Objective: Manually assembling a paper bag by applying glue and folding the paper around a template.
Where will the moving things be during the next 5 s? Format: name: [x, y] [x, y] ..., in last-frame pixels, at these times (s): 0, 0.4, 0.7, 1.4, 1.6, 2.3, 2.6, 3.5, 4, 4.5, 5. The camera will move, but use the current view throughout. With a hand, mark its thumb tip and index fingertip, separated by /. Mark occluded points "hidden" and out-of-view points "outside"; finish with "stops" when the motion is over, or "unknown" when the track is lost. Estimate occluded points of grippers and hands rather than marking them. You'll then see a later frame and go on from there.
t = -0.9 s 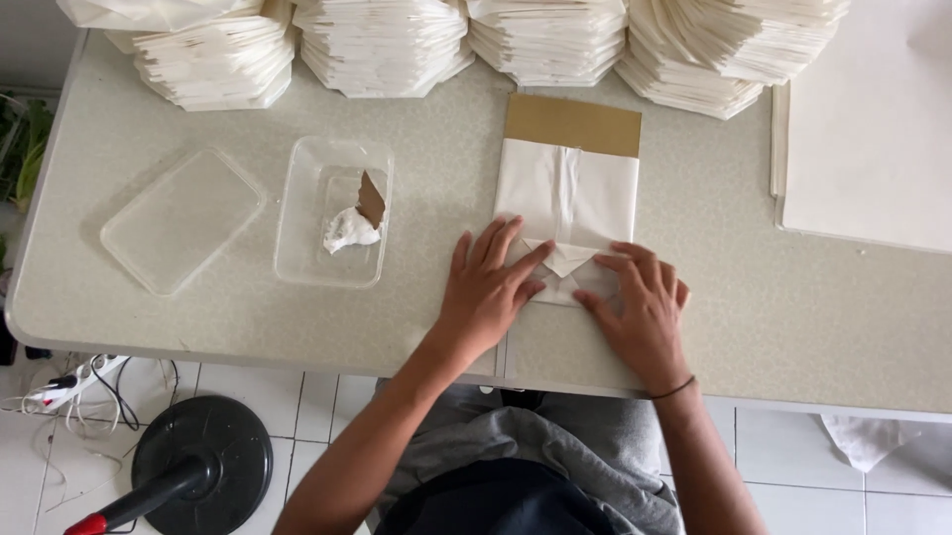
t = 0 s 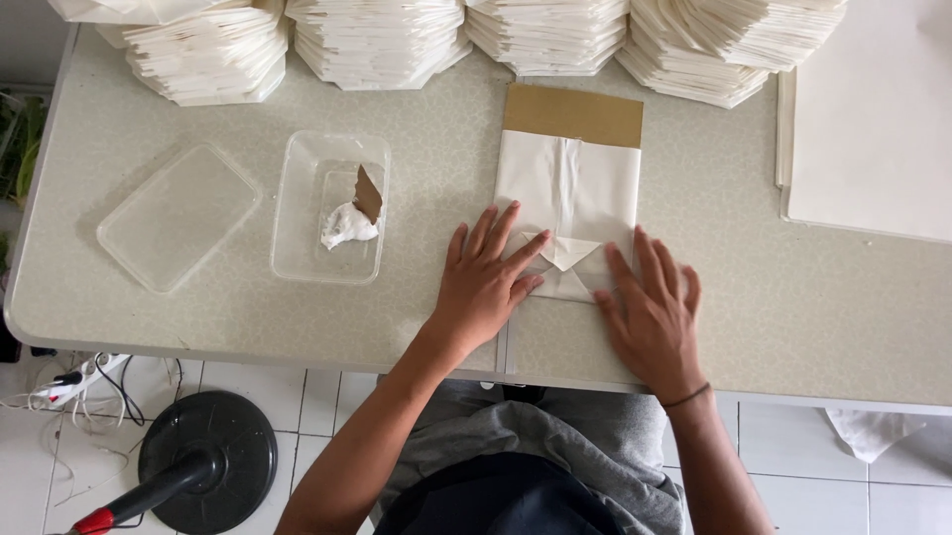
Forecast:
left hand: [539, 276]/[545, 236] [541, 275]/[546, 238] [537, 280]/[531, 228] [522, 327]/[530, 279] [505, 322]/[512, 279] [556, 258]/[545, 237] [556, 257]/[548, 238] [538, 327]/[541, 280] [543, 339]/[542, 278] [528, 352]/[511, 281] [523, 311]/[534, 302]
right hand: [596, 288]/[609, 248] [587, 298]/[608, 238] [543, 296]/[558, 242] [545, 296]/[558, 241] [545, 298]/[557, 242] [569, 266]/[564, 236] [568, 273]/[571, 242] [531, 351]/[557, 294] [502, 376]/[536, 290] [550, 381]/[573, 306] [572, 317]/[572, 308]

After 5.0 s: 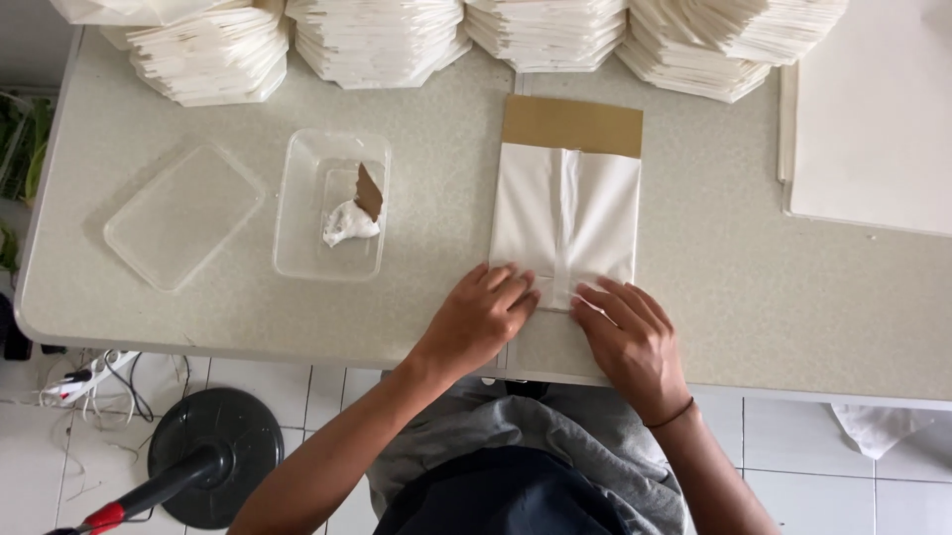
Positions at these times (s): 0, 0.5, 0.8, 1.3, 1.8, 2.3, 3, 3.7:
left hand: [524, 308]/[535, 298] [535, 307]/[535, 299] [531, 317]/[537, 268] [532, 335]/[515, 263] [536, 291]/[532, 260] [550, 243]/[546, 192] [530, 241]/[490, 194] [529, 240]/[488, 191]
right hand: [573, 313]/[573, 304] [567, 311]/[568, 308] [523, 331]/[545, 264] [549, 342]/[575, 266] [576, 324]/[598, 262] [557, 257]/[579, 213] [586, 261]/[634, 229] [637, 206]/[670, 183]

